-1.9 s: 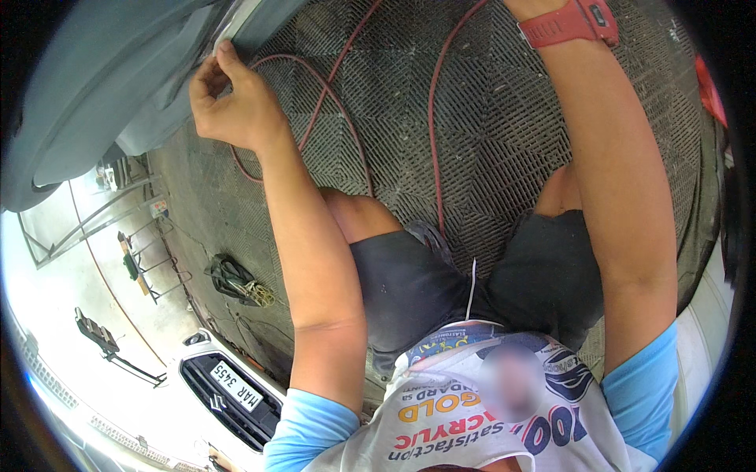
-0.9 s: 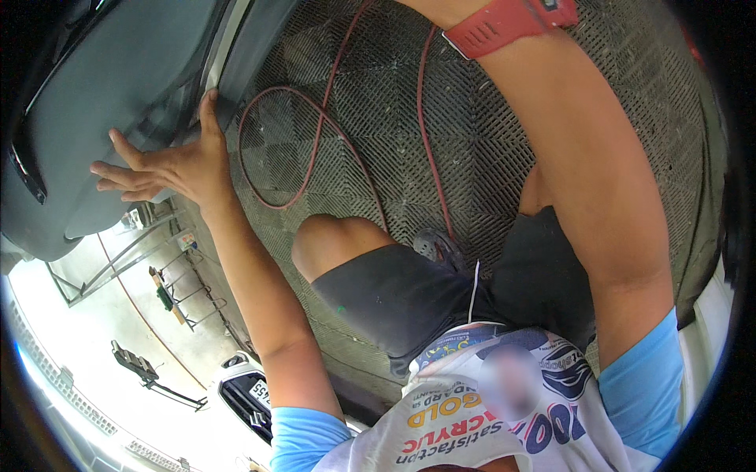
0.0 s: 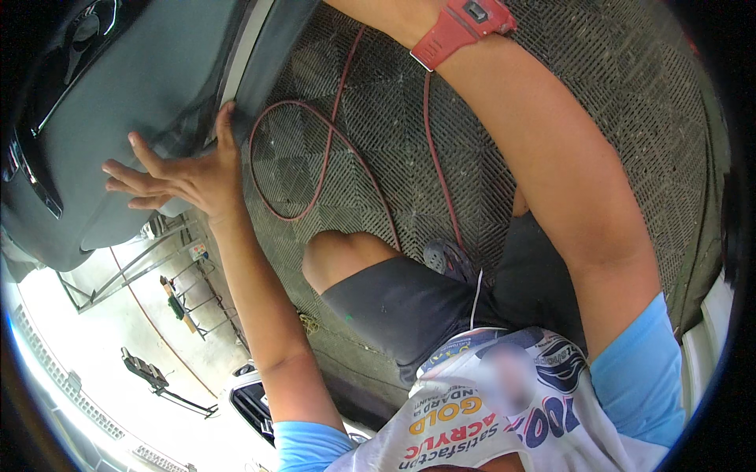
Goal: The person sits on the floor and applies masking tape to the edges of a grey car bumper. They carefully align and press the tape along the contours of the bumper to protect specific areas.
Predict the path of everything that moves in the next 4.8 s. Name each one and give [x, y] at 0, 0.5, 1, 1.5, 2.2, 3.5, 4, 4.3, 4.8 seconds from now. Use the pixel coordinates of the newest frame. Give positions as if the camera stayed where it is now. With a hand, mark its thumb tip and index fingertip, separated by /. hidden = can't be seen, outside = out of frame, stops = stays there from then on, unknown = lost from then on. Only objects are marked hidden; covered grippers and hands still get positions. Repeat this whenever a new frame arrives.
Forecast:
long masking tape strip: [246, 50] [264, 6] outside outside [208, 93] [256, 6] [262, 11] [265, 27] hidden
left hand: [235, 108]/[129, 135] [263, 36]/[170, 1] outside unknown

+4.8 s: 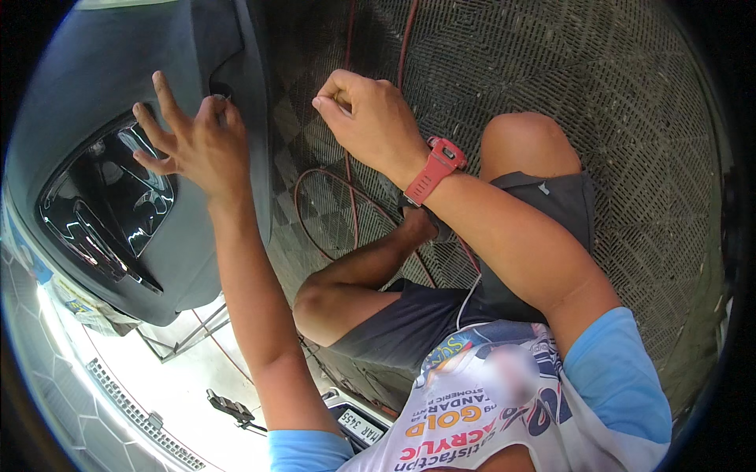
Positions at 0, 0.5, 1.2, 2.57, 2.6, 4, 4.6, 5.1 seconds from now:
masking tape roll: [343, 100] [343, 100] [340, 102] [342, 98] [343, 97] [307, 154] [316, 154] [301, 62]
short masking tape piece: hidden hidden hidden hidden hidden [292, 159] [251, 171] [242, 132]
left hand: [225, 105]/[224, 109] [229, 101]/[224, 100] [225, 100]/[226, 106] [225, 99]/[215, 110] [224, 99]/[209, 108] [294, 163]/[288, 152] [247, 178]/[254, 172] [232, 171]/[246, 141]
right hand: [321, 101]/[328, 100] [322, 100]/[328, 99] [319, 103]/[326, 101] [320, 99]/[328, 99] [320, 99]/[329, 98] [305, 164]/[289, 119] [298, 187]/[300, 175] [267, 119]/[262, 109]

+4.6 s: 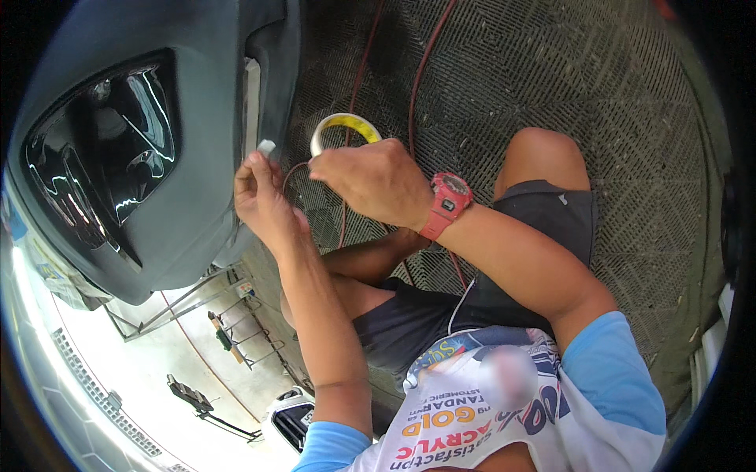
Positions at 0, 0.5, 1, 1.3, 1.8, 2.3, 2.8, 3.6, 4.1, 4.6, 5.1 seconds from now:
masking tape roll: [346, 139] [357, 42] [347, 50] [329, 54] [340, 56] [376, 49] [371, 55] [335, 39] [321, 42] [314, 47] [308, 94]
short masking tape piece: [266, 147] [271, 102] [271, 93] [279, 91] [281, 91] [253, 67] stops
left hand: [261, 153]/[268, 149] [253, 140]/[270, 114] [261, 109]/[266, 105] [267, 108]/[272, 103] [267, 111]/[270, 106] [260, 82]/[257, 75] [265, 77]/[254, 72] [251, 84]/[258, 73] [246, 89]/[258, 71] [262, 100]/[260, 86] [260, 130]/[250, 117]
right hand: [322, 170]/[325, 158] [306, 92]/[304, 80] [291, 84]/[296, 74] [289, 87]/[292, 85] [298, 76]/[299, 75] [335, 60]/[337, 66] [330, 68]/[334, 73] [294, 77]/[274, 55] [285, 86]/[264, 63] [286, 101]/[259, 65] [295, 140]/[274, 111]

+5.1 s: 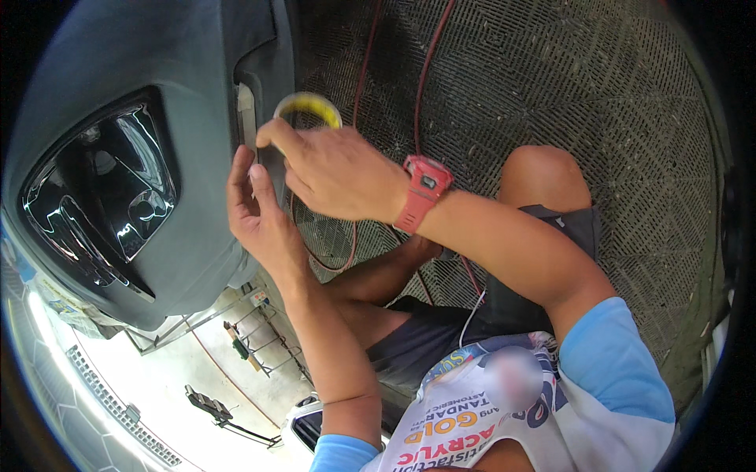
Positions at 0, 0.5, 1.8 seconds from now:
masking tape roll: [307, 118] hidden [333, 57]
short masking tape piece: hidden [290, 193] [246, 105]
left hand: [259, 163]/[248, 146] [266, 189]/[264, 193] [252, 128]/[254, 156]
right hand: [297, 170]/[272, 140] [302, 190]/[304, 183] [252, 98]/[264, 96]

